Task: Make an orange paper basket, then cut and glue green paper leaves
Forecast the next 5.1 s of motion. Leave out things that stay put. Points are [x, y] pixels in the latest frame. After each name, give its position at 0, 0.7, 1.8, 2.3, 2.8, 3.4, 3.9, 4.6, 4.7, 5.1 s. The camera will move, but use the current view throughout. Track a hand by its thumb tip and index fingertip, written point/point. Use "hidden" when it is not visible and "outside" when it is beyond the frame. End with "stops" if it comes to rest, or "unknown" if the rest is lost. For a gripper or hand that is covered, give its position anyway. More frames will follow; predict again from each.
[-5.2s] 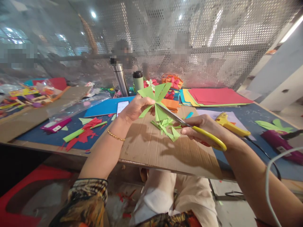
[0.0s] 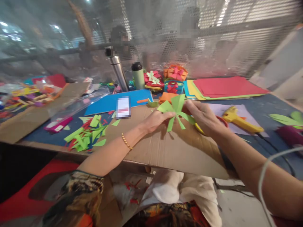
scissors with yellow and red handles: [201, 126] [201, 126] [201, 126] [201, 126] [200, 120] [201, 119] [184, 114] [180, 117] stops
green paper bow cutout: [177, 112] [175, 113] [178, 110] [175, 116] [166, 102] [157, 98] [150, 94] [153, 96] stops
left hand: [179, 113]/[176, 116] [178, 117]/[172, 119] [186, 116]/[174, 119] [182, 126]/[174, 124] [169, 105]/[163, 102] [160, 99]/[155, 98] [151, 95]/[148, 96] [155, 96]/[153, 97] stops
right hand: [185, 98]/[187, 115] [174, 113]/[181, 117] [175, 107]/[189, 116] [174, 121]/[189, 123] [198, 113]/[201, 116] [202, 118]/[202, 119] [171, 117]/[176, 114] [167, 118]/[173, 119] stops

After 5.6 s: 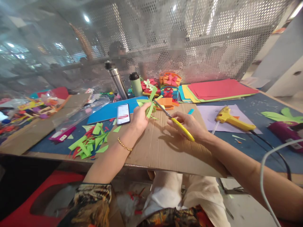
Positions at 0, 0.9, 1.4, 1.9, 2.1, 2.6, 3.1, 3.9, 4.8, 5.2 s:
scissors with yellow and red handles: [175, 122] [189, 115] [191, 117] [193, 118] stops
yellow hot glue gun: [233, 120] [233, 120] [233, 120] [233, 120] [233, 120] [233, 120] [233, 120] [233, 120] [228, 116] [230, 112]
green paper bow cutout: [150, 102] [149, 99] [161, 107] [168, 112] [172, 116] [168, 114] [172, 116] [165, 129] [167, 135] [168, 136]
green paper bow cutout: hidden hidden hidden hidden hidden [166, 114] [169, 114] [141, 110] [144, 112] [144, 112]
left hand: [152, 102]/[149, 103] [150, 99]/[147, 99] [164, 106]/[159, 106] [175, 112]/[171, 113] [171, 109]/[169, 112] [171, 113]/[164, 117] [174, 113]/[167, 117] [138, 108]/[138, 110] [172, 156]/[169, 140] [169, 147]/[168, 143]
right hand: [162, 121]/[171, 124] [180, 111]/[184, 110] [186, 113]/[187, 111] [165, 113]/[172, 119] [170, 116]/[178, 121] [175, 102]/[180, 113] [167, 115]/[180, 121] [163, 122]/[170, 126] [224, 124]/[231, 124] [230, 116]/[234, 114]

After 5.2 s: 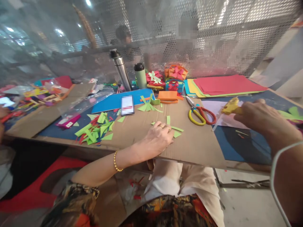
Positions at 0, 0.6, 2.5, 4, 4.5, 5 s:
yellow hot glue gun: [234, 108] [216, 85] [196, 105] [186, 113] stops
green paper bow cutout: [170, 128] [170, 129] [173, 121] stops
left hand: [170, 139]/[170, 135] [161, 133]/[170, 129] [171, 131]/[167, 131] [167, 127]/[166, 133] stops
right hand: [233, 112]/[237, 110] [205, 95]/[212, 101] [194, 111]/[203, 122] [185, 119]/[199, 127] [185, 119]/[200, 127] [185, 119]/[203, 126]

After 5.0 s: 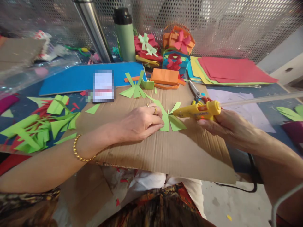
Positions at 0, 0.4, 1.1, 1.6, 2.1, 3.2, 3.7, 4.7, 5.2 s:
left hand: [162, 124]/[159, 131] [152, 105]/[155, 107] [152, 105]/[153, 105] [150, 104]/[153, 103] [157, 101]/[159, 104] [161, 107]/[167, 109] [164, 108]/[161, 112] [160, 108]/[160, 111] [160, 108]/[160, 111]
right hand: [196, 120]/[211, 127] [198, 122]/[210, 128] [199, 121]/[209, 128] [198, 120]/[205, 125] [193, 117]/[203, 124] [190, 117]/[207, 125] [190, 118]/[208, 125] [195, 117]/[209, 123] [190, 116]/[202, 124]

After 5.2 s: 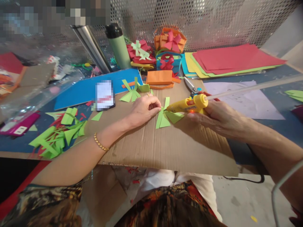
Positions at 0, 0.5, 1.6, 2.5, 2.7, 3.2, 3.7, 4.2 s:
left hand: [158, 109]/[158, 111] [159, 108]/[158, 111] [161, 110]/[162, 108] [162, 109]/[157, 112] [159, 110]/[157, 112] [156, 109]/[155, 112] [156, 109]/[155, 112] [145, 102]/[156, 103]

